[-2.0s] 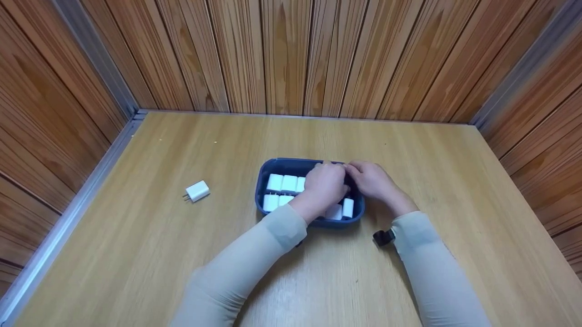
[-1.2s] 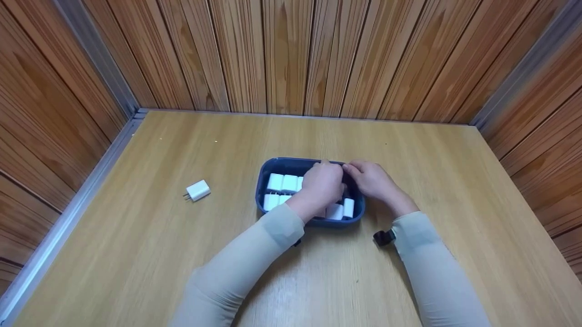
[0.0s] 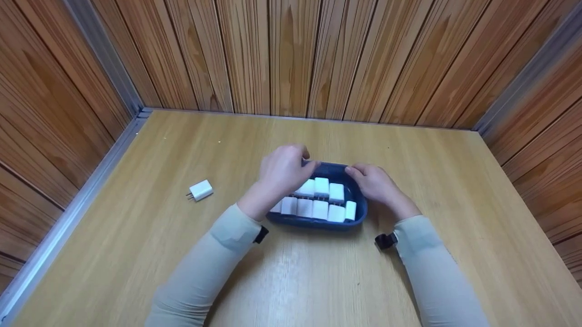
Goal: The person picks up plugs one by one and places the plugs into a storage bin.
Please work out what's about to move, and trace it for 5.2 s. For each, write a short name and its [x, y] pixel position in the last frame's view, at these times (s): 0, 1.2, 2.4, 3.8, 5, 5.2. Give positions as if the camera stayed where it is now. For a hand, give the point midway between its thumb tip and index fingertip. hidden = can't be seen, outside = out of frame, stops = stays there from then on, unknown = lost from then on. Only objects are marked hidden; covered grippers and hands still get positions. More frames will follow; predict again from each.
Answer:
white plug adapter: [201, 190] hidden hidden [211, 187] [226, 164] [232, 160]
left hand: [319, 162] [249, 160] [215, 190] [213, 189] [235, 164] [240, 160]

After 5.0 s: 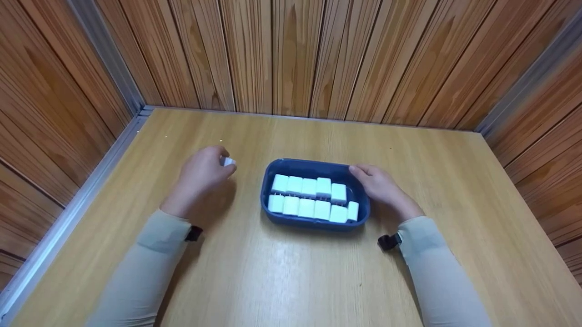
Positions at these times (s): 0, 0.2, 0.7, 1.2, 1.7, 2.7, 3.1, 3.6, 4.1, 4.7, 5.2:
white plug adapter: [228, 163] [234, 159] [250, 154] [271, 156] [297, 162] [329, 173] [337, 175] [343, 179] [347, 183] [354, 187] [355, 188]
left hand: [237, 163] [242, 159] [260, 153] [281, 154] [307, 160] [338, 169] [346, 173] [351, 175] [356, 177] [362, 180] [363, 183]

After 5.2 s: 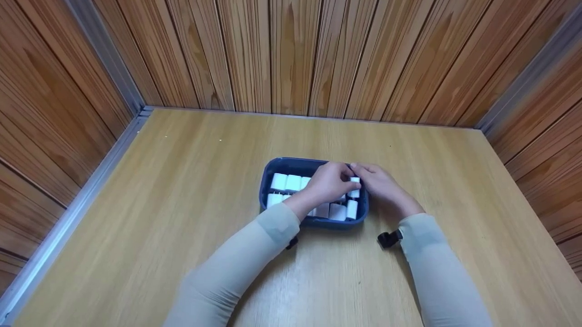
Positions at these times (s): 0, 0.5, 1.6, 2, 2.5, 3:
left hand: [362, 181] [360, 186] [344, 184] [309, 166] [275, 161] unknown

